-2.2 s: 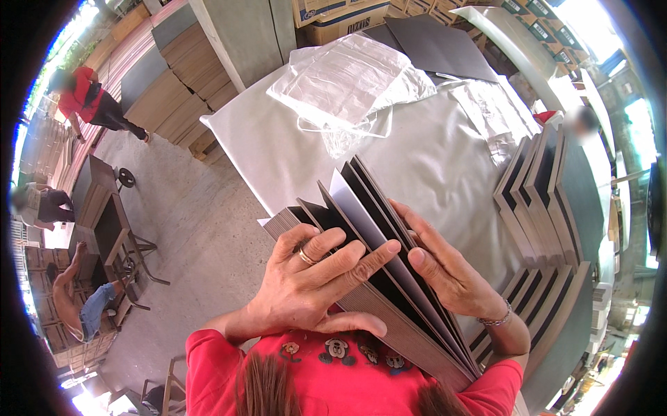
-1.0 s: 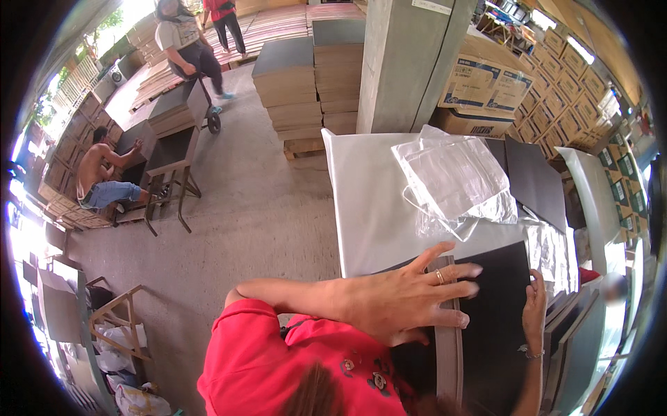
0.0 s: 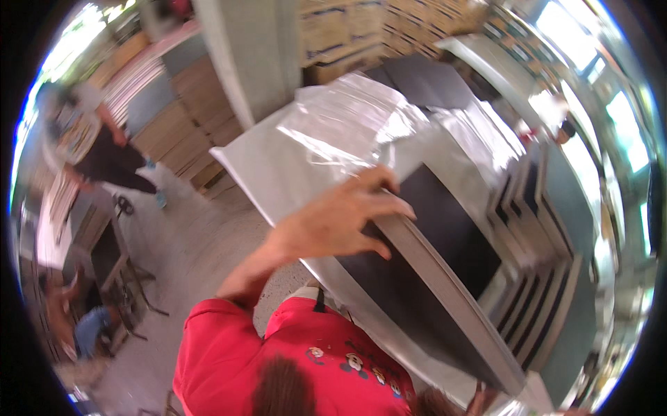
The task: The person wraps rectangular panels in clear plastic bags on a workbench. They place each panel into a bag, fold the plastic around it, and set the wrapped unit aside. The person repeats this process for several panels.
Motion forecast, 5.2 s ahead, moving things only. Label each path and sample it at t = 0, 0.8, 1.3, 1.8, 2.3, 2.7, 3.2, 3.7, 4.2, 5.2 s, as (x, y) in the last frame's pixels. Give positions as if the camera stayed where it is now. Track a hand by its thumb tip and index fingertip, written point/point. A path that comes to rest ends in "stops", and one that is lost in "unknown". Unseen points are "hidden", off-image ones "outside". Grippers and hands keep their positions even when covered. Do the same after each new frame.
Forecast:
thick bundle of black boards: (438, 293) (395, 278) (456, 286) (551, 377) (564, 338) (555, 335) (562, 348) stops
left hand: (383, 253)/(409, 215) (311, 213)/(304, 188) (323, 178)/(320, 150) (596, 275)/(594, 209) (596, 306)/(587, 287) (588, 306)/(576, 279) (601, 277)/(616, 251) (438, 248)/(435, 238) (411, 254)/(412, 240) (423, 276)/(425, 265)
right hand: (481, 365)/(495, 355) (441, 360)/(458, 353) (464, 411)/(490, 397) unknown

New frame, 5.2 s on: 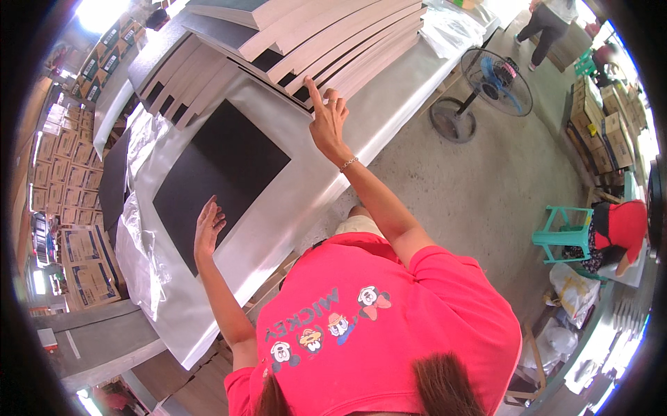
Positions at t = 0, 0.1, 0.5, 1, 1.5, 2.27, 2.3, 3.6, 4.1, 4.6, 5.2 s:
left hand: (213, 205)/(214, 198) (214, 203)/(215, 196) (222, 197)/(224, 191) (228, 196)/(230, 190) (233, 199)/(235, 191) (308, 237)/(306, 226) (310, 236)/(308, 224) (314, 382)/(315, 376) (277, 401)/(279, 397) unknown
right hand: (323, 120)/(309, 82) (325, 119)/(311, 81) (325, 120)/(310, 81) (324, 121)/(309, 82) (312, 89)/(295, 45) (324, 91)/(312, 52) (333, 88)/(321, 49) (160, 388)/(160, 387) (197, 402)/(203, 400) (202, 411)/(206, 403) (203, 408)/(202, 404)

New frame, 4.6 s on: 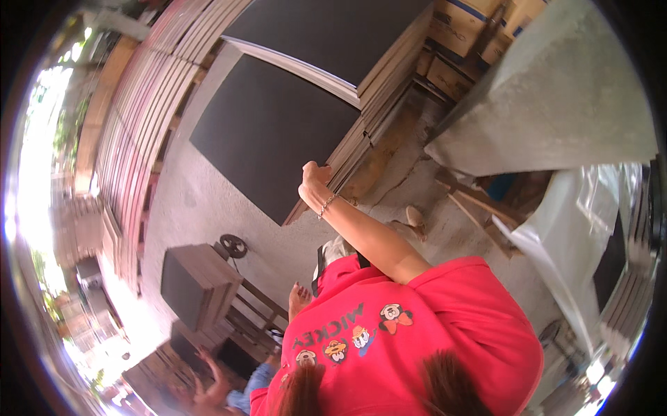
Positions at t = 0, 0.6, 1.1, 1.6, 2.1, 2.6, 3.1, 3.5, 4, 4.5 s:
bundle of black boards: (276, 130) (271, 134) (271, 138) (268, 137) (263, 139) (291, 152) (323, 194) (433, 283) (562, 361) (604, 321)
right hand: (303, 168)/(319, 168) (314, 172)/(319, 165) (312, 172)/(320, 163) (312, 164)/(316, 159) (304, 154)/(314, 155) (356, 201)/(365, 199) (384, 234)/(393, 223) (476, 313)/(487, 300) (546, 394)/(551, 390) (599, 344)/(601, 339)

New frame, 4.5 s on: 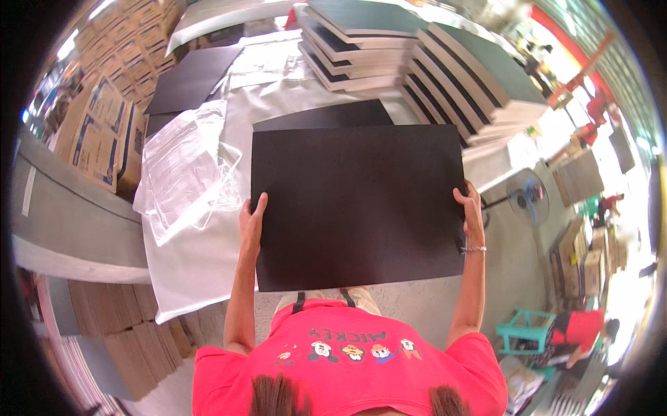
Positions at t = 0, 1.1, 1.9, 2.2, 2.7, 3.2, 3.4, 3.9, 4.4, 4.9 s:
bundle of black boards: (360, 206) (322, 154) (322, 154) (322, 154) (322, 154) (322, 154) (322, 154) (322, 154) (322, 154) hidden
bundle of black boards: hidden hidden (102, 365) (102, 365) (105, 365) (108, 363) (104, 365) (107, 370) (123, 396) (195, 358)
left hand: (261, 195)/(252, 201) (262, 176)/(255, 178) (303, 415)/(303, 409) (294, 411)/(298, 405) outside outside outside outside outside/(159, 404) (172, 390)/(167, 367)
right hand: (455, 189)/(456, 176) (395, 128)/(401, 114) (148, 352)/(144, 352) (125, 358)/(123, 355) (120, 359)/(129, 350) (126, 359)/(134, 351) (119, 360)/(127, 353) (123, 366)/(125, 358) (123, 377)/(119, 365) (279, 321)/(286, 233)

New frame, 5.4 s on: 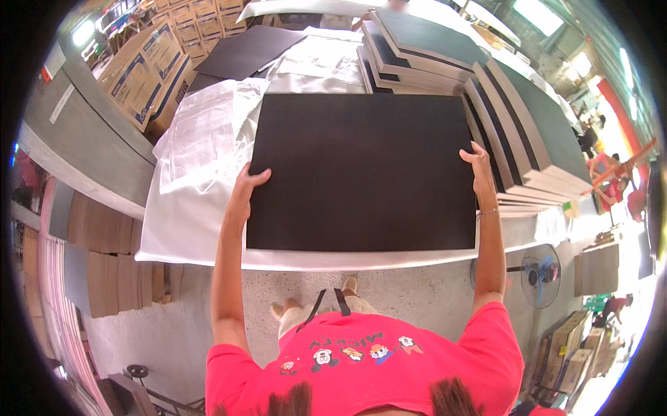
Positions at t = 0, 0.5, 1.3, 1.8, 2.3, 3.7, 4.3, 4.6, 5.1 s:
bundle of black boards: (362, 172) (366, 159) (362, 170) (335, 191) (301, 184) (176, 130) (177, 133) (170, 130) (169, 134)
left hand: (270, 172)/(267, 160) (297, 159)/(283, 155) (266, 151)/(254, 151) (254, 201)/(240, 170) (261, 214)/(227, 175) (324, 232)/(265, 171) (318, 237)/(262, 180) (309, 232)/(250, 184) (320, 227)/(264, 167)
right hand: (460, 151)/(461, 140) (419, 167)/(432, 171) (421, 166)/(419, 178) (479, 240)/(478, 219) (363, 146)/(333, 111) (283, 177)/(264, 142) stops

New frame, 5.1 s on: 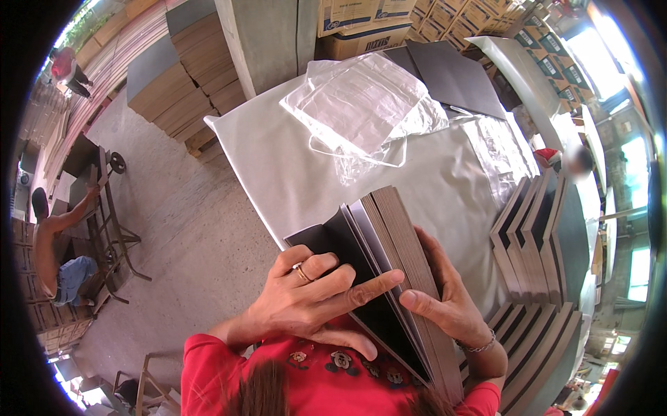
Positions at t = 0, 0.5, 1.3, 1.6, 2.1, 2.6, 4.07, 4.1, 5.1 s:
left hand: (370, 351)/(393, 274) (367, 357)/(368, 290) (368, 355)/(389, 279) (370, 355)/(369, 291) (370, 360)/(397, 275) (361, 364)/(387, 281) (374, 359)/(390, 281) (374, 359)/(390, 281) (375, 356)/(395, 276)

